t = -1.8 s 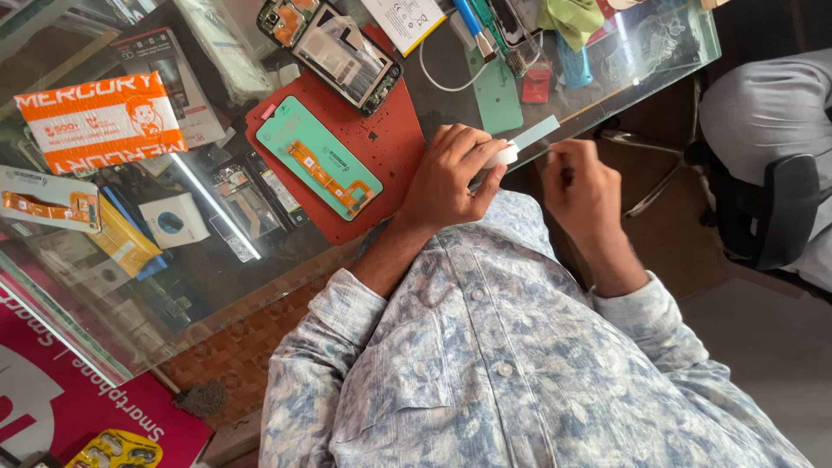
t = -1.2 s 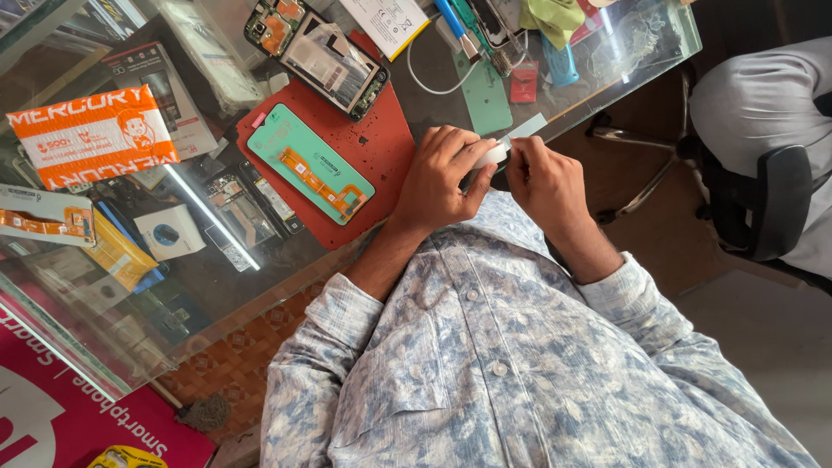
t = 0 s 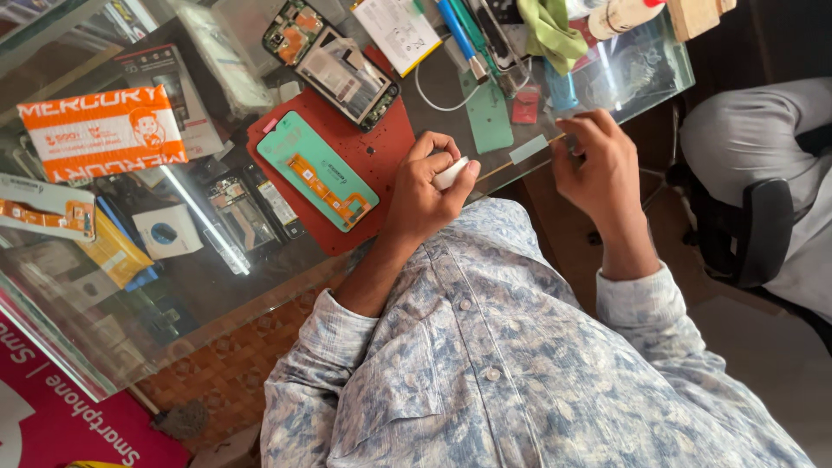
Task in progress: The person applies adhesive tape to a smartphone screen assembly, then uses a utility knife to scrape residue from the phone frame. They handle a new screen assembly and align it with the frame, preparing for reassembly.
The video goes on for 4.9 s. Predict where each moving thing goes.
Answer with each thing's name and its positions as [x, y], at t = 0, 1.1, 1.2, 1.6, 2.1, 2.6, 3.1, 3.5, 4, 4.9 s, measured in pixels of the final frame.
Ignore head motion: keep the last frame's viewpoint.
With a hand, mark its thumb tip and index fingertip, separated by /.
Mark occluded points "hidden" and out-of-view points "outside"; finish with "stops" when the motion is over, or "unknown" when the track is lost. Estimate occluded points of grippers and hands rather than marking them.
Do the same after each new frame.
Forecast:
small white tape roll: [450, 173] [488, 147] stops
short white tape strip: [529, 149] [541, 154] [542, 155] [544, 161] [527, 190] [484, 185] [462, 226] [492, 203] [424, 235] [452, 257]
green-backed phone screen assembly: [317, 170] [317, 170] [317, 170] [317, 196] [309, 214] [298, 221] [292, 229] [332, 257] [354, 373] [371, 342]
left hand: [471, 168]/[459, 176] [374, 170]/[365, 136] [348, 178]/[328, 134] [354, 239]/[369, 174] [356, 245]/[355, 197] [349, 257]/[348, 198] [341, 251]/[340, 202] [370, 234]/[349, 194] [384, 286]/[425, 238] [426, 261]/[429, 247]
right hand: [557, 144]/[560, 124] [555, 162]/[554, 143] [559, 155]/[565, 138] [563, 151]/[568, 148] [552, 191]/[545, 185] [497, 200]/[514, 193] [463, 222]/[481, 214] [499, 199]/[526, 188] [446, 235]/[448, 246] [432, 337]/[455, 223]

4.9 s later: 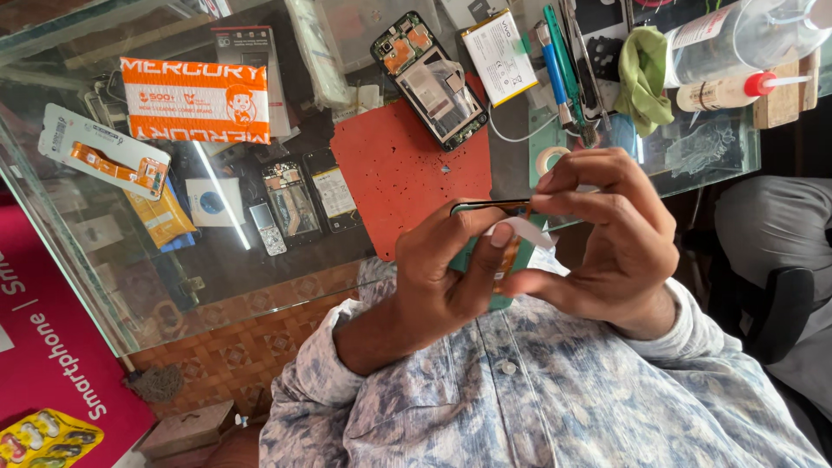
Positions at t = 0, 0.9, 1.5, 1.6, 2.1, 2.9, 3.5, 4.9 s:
short white tape strip: [526, 231] [503, 204] [509, 201] [510, 205] [522, 205] [519, 202] [524, 200] [512, 219]
left hand: [504, 229]/[506, 219] [491, 223]/[505, 191] [487, 209]/[489, 196] [489, 207]/[489, 193] [491, 211]/[492, 195] [481, 205]/[485, 194] [494, 208]/[491, 196] [485, 220]/[484, 212]
right hand: [503, 292]/[545, 196] [528, 203]/[550, 204] [539, 200]/[559, 199] [543, 205]/[556, 197] [558, 206]/[562, 198] [547, 204]/[563, 199] [572, 197]/[560, 188] [519, 224]/[536, 203]

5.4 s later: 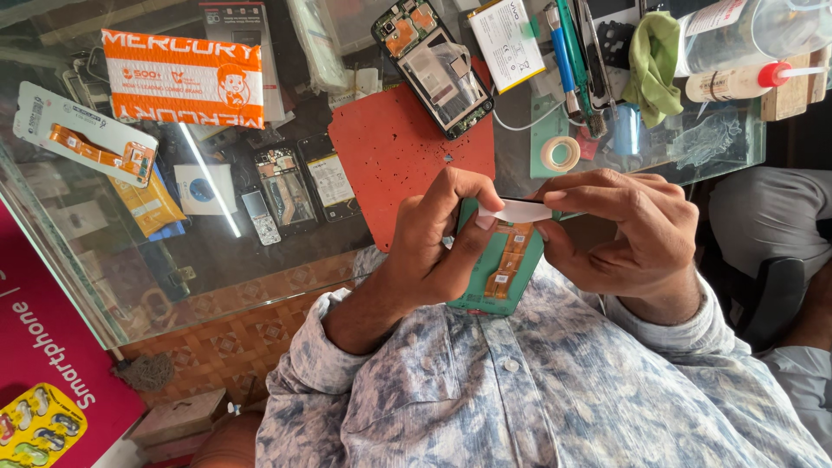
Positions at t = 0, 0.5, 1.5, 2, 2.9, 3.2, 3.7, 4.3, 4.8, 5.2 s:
short white tape strip: [517, 212] [512, 204] [512, 200] [510, 198] [515, 199] [516, 198] [513, 196] [515, 193] [517, 193] [521, 196]
left hand: [487, 211]/[488, 201] [476, 208]/[490, 198] [491, 211]/[503, 174] [489, 205]/[502, 178] [500, 208]/[497, 191] [494, 203]/[494, 189] [490, 202]/[492, 187] [486, 202]/[486, 191] stops
right hand: [536, 220]/[561, 193] [537, 208]/[530, 205] [545, 198]/[547, 193] [523, 204]/[534, 199] [523, 201]/[537, 187] [525, 203]/[536, 194] [529, 211]/[545, 191] [517, 199]/[521, 192] [514, 197]/[524, 191] [509, 221]/[506, 194]

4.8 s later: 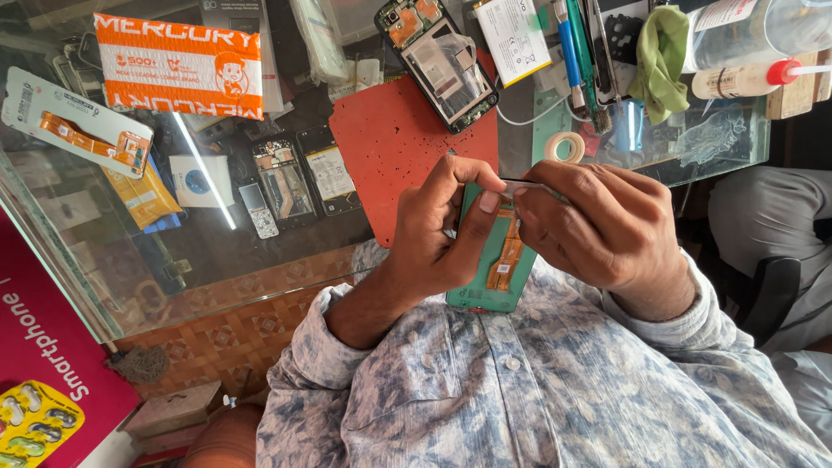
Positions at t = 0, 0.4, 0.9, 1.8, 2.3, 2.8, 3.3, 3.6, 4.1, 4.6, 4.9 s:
short white tape strip: [523, 190] [526, 194] [521, 196] [526, 201] [513, 201] [530, 207] [537, 210] [532, 207] [531, 206] [525, 211] [520, 228]
green-backed phone screen assembly: [499, 247] [499, 248] [500, 251] [503, 253] [499, 258] [506, 257] stops
left hand: [491, 195]/[491, 185] [490, 196]/[487, 189] [494, 204]/[494, 168] [495, 198]/[506, 192] [511, 213]/[522, 185] [507, 215]/[519, 190] [511, 225]/[520, 199] [509, 219]/[514, 197] [506, 217]/[515, 196] [501, 219]/[511, 198] [503, 235]/[514, 208]
right hand: [519, 195]/[531, 188] [514, 219]/[512, 192] [517, 229]/[520, 209] [528, 217]/[560, 169] [513, 201]/[539, 195] [520, 221]/[545, 186] [531, 219]/[541, 196] [539, 213]/[542, 189] [549, 207]/[540, 186] [549, 209]/[536, 195] [545, 223]/[540, 210]

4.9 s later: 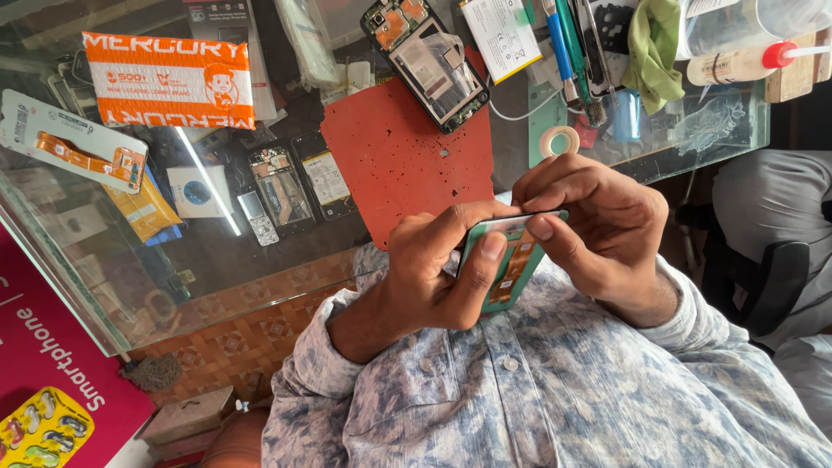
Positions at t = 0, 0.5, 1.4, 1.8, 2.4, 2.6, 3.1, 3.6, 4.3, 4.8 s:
short white tape strip: [514, 226] [511, 221] [401, 126] [297, 85] hidden hidden hidden hidden hidden hidden
green-backed phone screen assembly: [504, 261] [500, 264] [331, 84] [247, 49] [242, 105] [273, 156] [246, 173] [224, 159] stops
orange and white Mercury packet: [169, 81] [169, 81] [169, 81] [169, 81] [183, 114] [221, 154] [204, 160] [228, 164] stops
opened black phone frame: [425, 61] [425, 61] [425, 61] [425, 61] [425, 61] [425, 61] [425, 61] [425, 61] [451, 64] [457, 122]
left hand: [496, 235]/[507, 207] [495, 220]/[500, 217] [276, 205]/[267, 182] [283, 211]/[279, 193] [244, 226]/[244, 205] [234, 213]/[226, 199] [294, 191]/[219, 187] [269, 171]/[206, 185] [436, 104]/[399, 64] [480, 103]/[419, 52]
right hand: [539, 220]/[534, 207] [523, 218]/[525, 216] [373, 137]/[369, 65] [272, 85]/[274, 33] [253, 168]/[255, 102] [273, 220]/[287, 160] [354, 216]/[342, 174] [476, 142]/[478, 113] [444, 137]/[504, 54] [610, 70]/[638, 44]

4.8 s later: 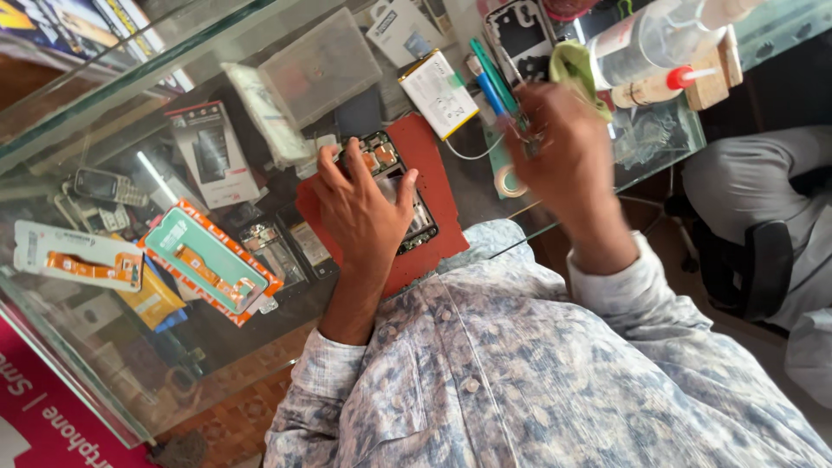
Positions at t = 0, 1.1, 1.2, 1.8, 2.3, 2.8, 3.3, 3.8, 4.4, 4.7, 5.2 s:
opened black phone frame: [393, 191] [382, 188] [380, 191] [383, 195] [381, 199] [379, 199] [371, 197] [359, 199] [351, 205] [342, 197] [354, 190]
red rubber work mat: [387, 208] [387, 208] [387, 208] [387, 208] [387, 208] [387, 208] [387, 208] [387, 208] [378, 195] [370, 188] [379, 184]
left hand: [413, 168]/[350, 139] [403, 165]/[359, 133] [403, 170]/[357, 137] [402, 168]/[357, 139] [399, 172]/[353, 146] [395, 172]/[348, 145] [410, 179]/[342, 147] [398, 236]/[316, 213] [371, 249]/[307, 235] [368, 258]/[314, 231] [371, 263]/[334, 238]
right hand: [508, 127]/[523, 105] [642, 93]/[684, 64] [649, 98]/[703, 55] [637, 86]/[634, 84] outside [802, 20]/[792, 31] [736, 122]/[723, 132] [430, 246]/[439, 206] [400, 218]/[437, 167] [385, 218]/[410, 145] [403, 210]/[417, 148]

